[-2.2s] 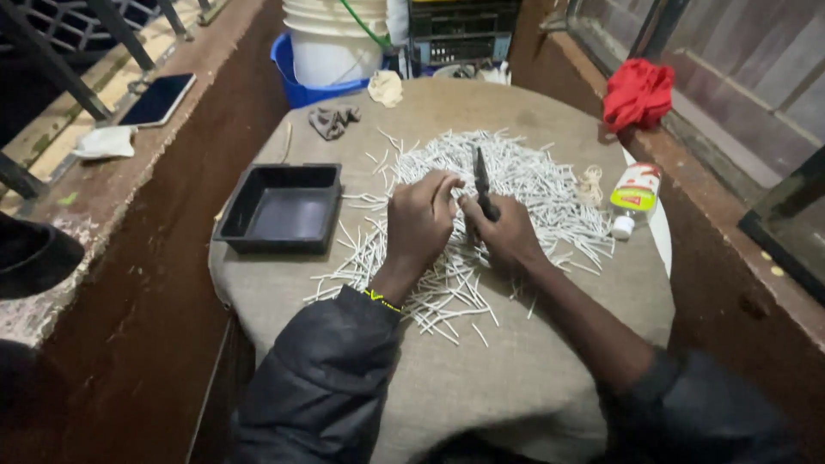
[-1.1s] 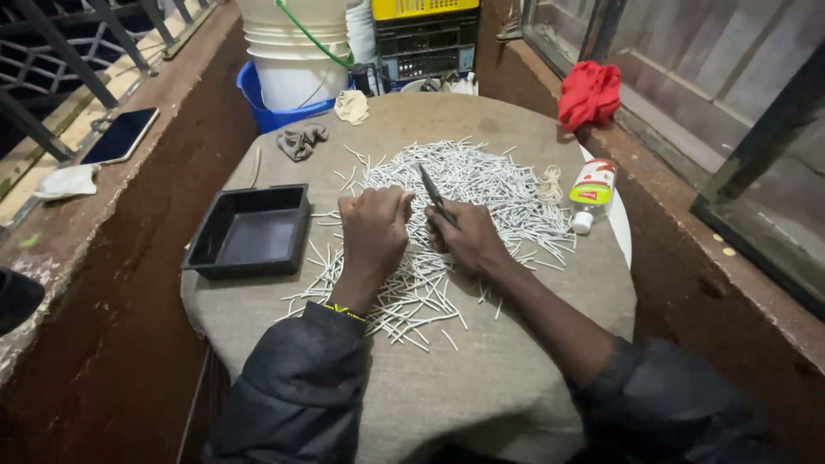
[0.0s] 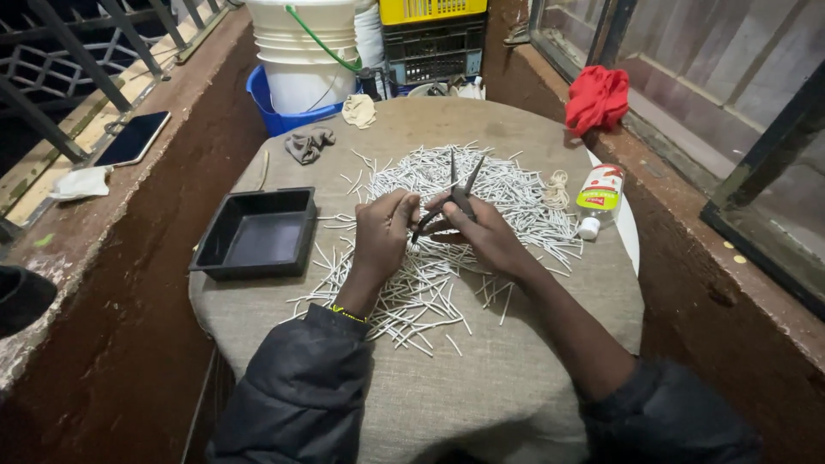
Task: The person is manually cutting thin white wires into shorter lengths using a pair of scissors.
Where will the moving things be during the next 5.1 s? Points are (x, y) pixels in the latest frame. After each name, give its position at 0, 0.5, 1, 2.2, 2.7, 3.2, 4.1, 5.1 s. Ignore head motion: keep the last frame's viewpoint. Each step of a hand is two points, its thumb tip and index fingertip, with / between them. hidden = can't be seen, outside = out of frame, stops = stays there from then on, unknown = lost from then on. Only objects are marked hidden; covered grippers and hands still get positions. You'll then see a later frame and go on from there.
black-handled needle-nose pliers: (459, 198) (457, 206) (460, 201) (450, 210) (453, 199) (446, 225) (446, 206) (464, 208)
short white wire piece: hidden hidden hidden (435, 234) (439, 219) (417, 230) (420, 217) hidden
left hand: (414, 193)/(417, 223) (419, 197)/(418, 225) (436, 210)/(431, 212) (430, 215)/(432, 239) (433, 205)/(436, 234) (417, 230)/(408, 250) (414, 207)/(411, 229) (353, 204)/(358, 188)
right hand: (444, 203)/(425, 203) (459, 195)/(444, 219) (449, 191)/(446, 220) (442, 235)/(453, 233) (446, 213)/(453, 215) (453, 240)/(451, 230) (433, 222)/(432, 235) (449, 209)/(463, 208)

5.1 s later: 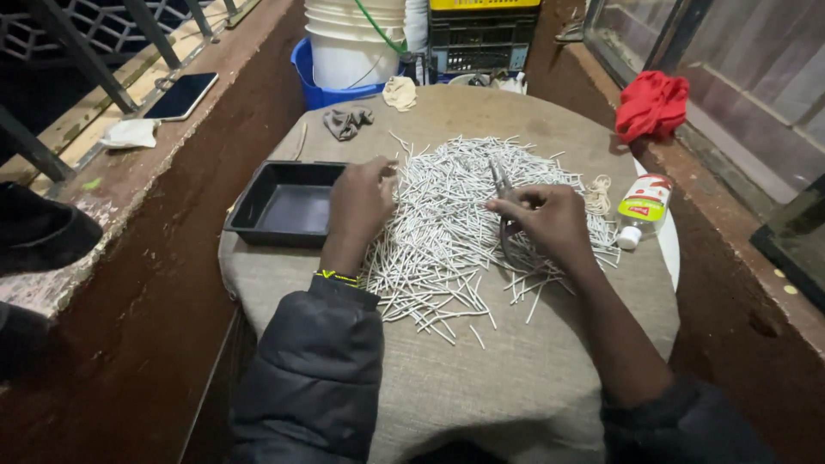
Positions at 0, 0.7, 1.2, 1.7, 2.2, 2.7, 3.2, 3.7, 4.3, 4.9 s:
black-handled needle-nose pliers: (504, 201) (515, 191) (522, 192) (518, 199) (509, 203) (512, 198) (520, 191) (518, 192) (538, 179) (550, 178)
left hand: (390, 185)/(397, 169) (408, 245)/(408, 220) (393, 186)/(394, 179) (413, 216)/(410, 206) (426, 185)/(431, 167) (425, 185)/(422, 174) (420, 264)/(425, 212) (406, 176)/(394, 154) (429, 208)/(422, 212) (429, 210)/(419, 196)
right hand: (489, 200)/(502, 201) (505, 192)/(483, 188) (507, 192)/(492, 183) (502, 193)/(497, 198) (490, 204)/(479, 199) (500, 205)/(499, 205) (511, 201)/(505, 195) (511, 202)/(504, 196) (532, 186)/(518, 189) (551, 170)/(526, 166)

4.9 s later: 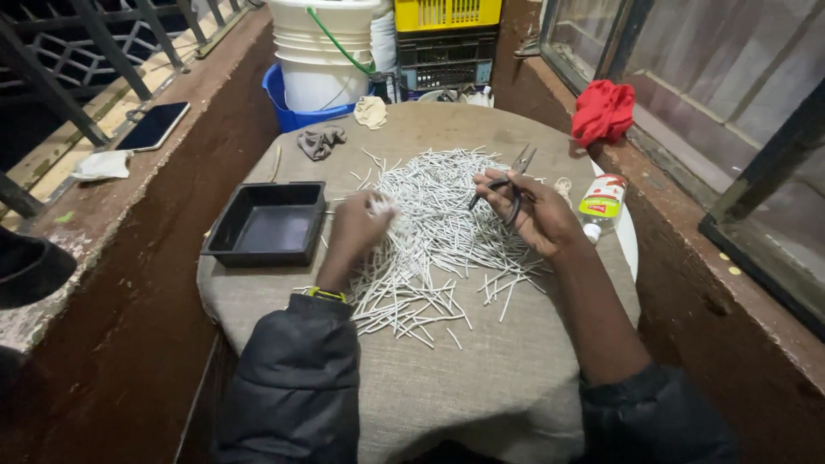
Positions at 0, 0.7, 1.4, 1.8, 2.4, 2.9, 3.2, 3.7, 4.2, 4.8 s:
black-handled needle-nose pliers: (511, 182) (512, 176) (517, 174) (517, 175) (505, 175) (471, 202) (460, 204) stops
short white wire piece: hidden (373, 186) (364, 184) (368, 188) (401, 214) (403, 182) (428, 191) (426, 189) (440, 203) (436, 202)
left hand: (401, 220)/(391, 207) (364, 177)/(368, 163) (370, 193)/(357, 154) (371, 187)/(349, 154) (418, 219)/(418, 210) (396, 182)/(409, 172) (432, 196)/(428, 175) (421, 186)/(411, 170) (436, 200)/(428, 191) (434, 194)/(437, 193)
right hand: (510, 175)/(488, 172) (506, 185)/(487, 169) (506, 185)/(493, 166) (507, 184)/(493, 167) (498, 181)/(486, 168) (454, 214)/(461, 202) (464, 232)/(453, 205) (464, 233)/(467, 160) (443, 227)/(480, 190) (433, 218)/(448, 234)

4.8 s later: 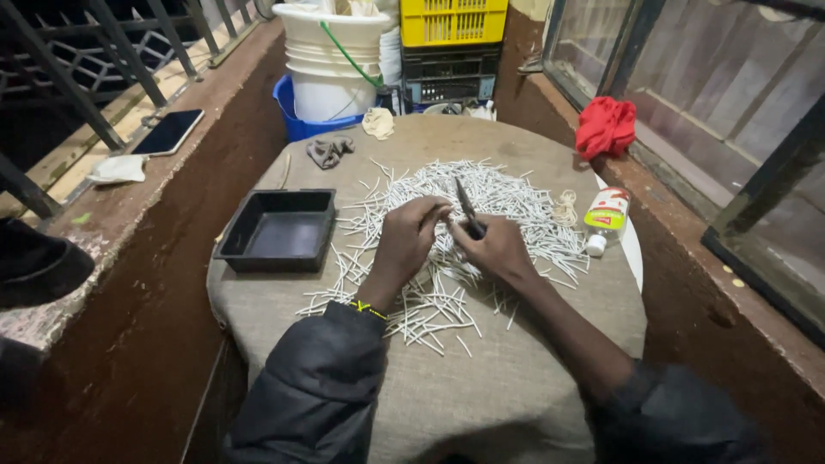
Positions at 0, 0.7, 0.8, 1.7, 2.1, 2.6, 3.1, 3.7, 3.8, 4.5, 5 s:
black-handled needle-nose pliers: (468, 211) (465, 210) (468, 212) (470, 216) (483, 207) (483, 211) (472, 217) (475, 213) (479, 210) (487, 206) (480, 213)
right hand: (444, 230)/(458, 246) (438, 238)/(452, 244) (449, 234)/(460, 248) (474, 225)/(476, 233) (479, 221)/(468, 217) (460, 217)/(450, 229) (460, 220)/(455, 235) (457, 226)/(446, 238) (460, 220)/(444, 228) (491, 220)/(489, 224) (463, 227)/(455, 243)

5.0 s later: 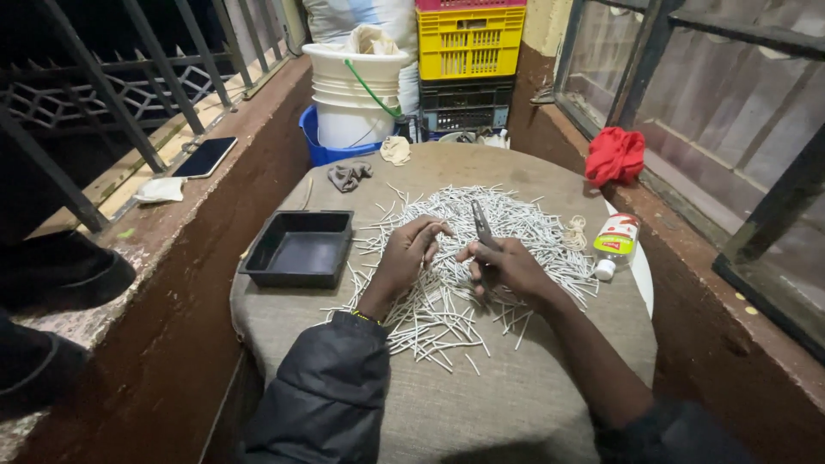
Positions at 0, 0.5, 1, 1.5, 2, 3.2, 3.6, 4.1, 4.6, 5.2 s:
black-handled needle-nose pliers: (483, 232) (495, 235) (517, 215) (506, 221) (502, 230) (478, 236) (482, 238) (479, 234) (485, 224) (477, 234)
short white wire piece: hidden hidden hidden hidden (406, 192) (415, 194) (440, 202) (456, 222) (473, 226) (463, 227)
left hand: (437, 224)/(451, 230) (403, 236)/(402, 222) (434, 269)/(430, 243) (414, 213)/(413, 209) (402, 209)/(403, 200) (427, 192)/(427, 186) (455, 202)/(445, 188) (470, 225)/(465, 213) (474, 227)/(470, 226) (465, 222)/(464, 239)
right hand: (467, 245)/(460, 260) (479, 234)/(482, 252) (504, 219)/(500, 223) (496, 227)/(489, 227) (495, 236)/(488, 231) (470, 248)/(466, 242) (471, 260)/(467, 243) (466, 252)/(467, 247) (485, 243)/(485, 247) (466, 249)/(483, 262)

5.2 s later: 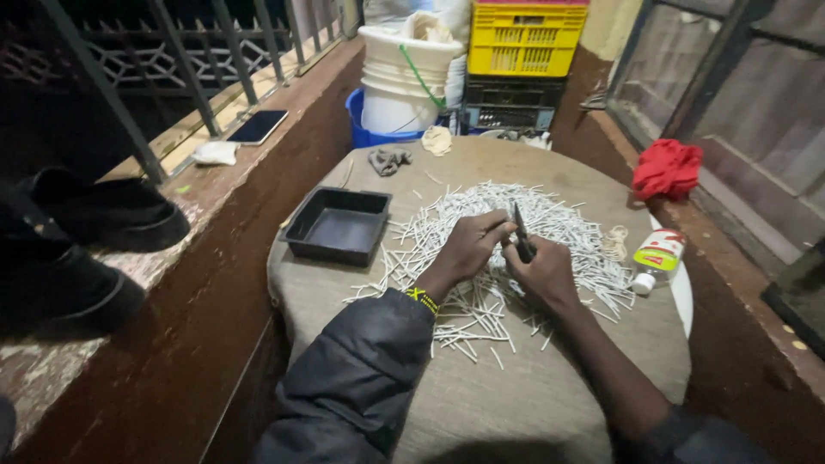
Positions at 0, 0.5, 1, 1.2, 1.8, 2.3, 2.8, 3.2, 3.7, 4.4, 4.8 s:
black-handled needle-nose pliers: (521, 233) (513, 225) (515, 225) (513, 226) (515, 227) (518, 231) (534, 228) (532, 222) (535, 223) (531, 222) (528, 223)
right hand: (508, 247)/(523, 262) (492, 245)/(504, 251) (501, 245)/(512, 259) (495, 245)/(505, 251) (510, 247)/(517, 264) (519, 249)/(513, 239) (517, 235)/(510, 233) (523, 236)/(518, 242) (526, 232)/(525, 244) (515, 230)/(511, 243) (523, 237)/(524, 246)

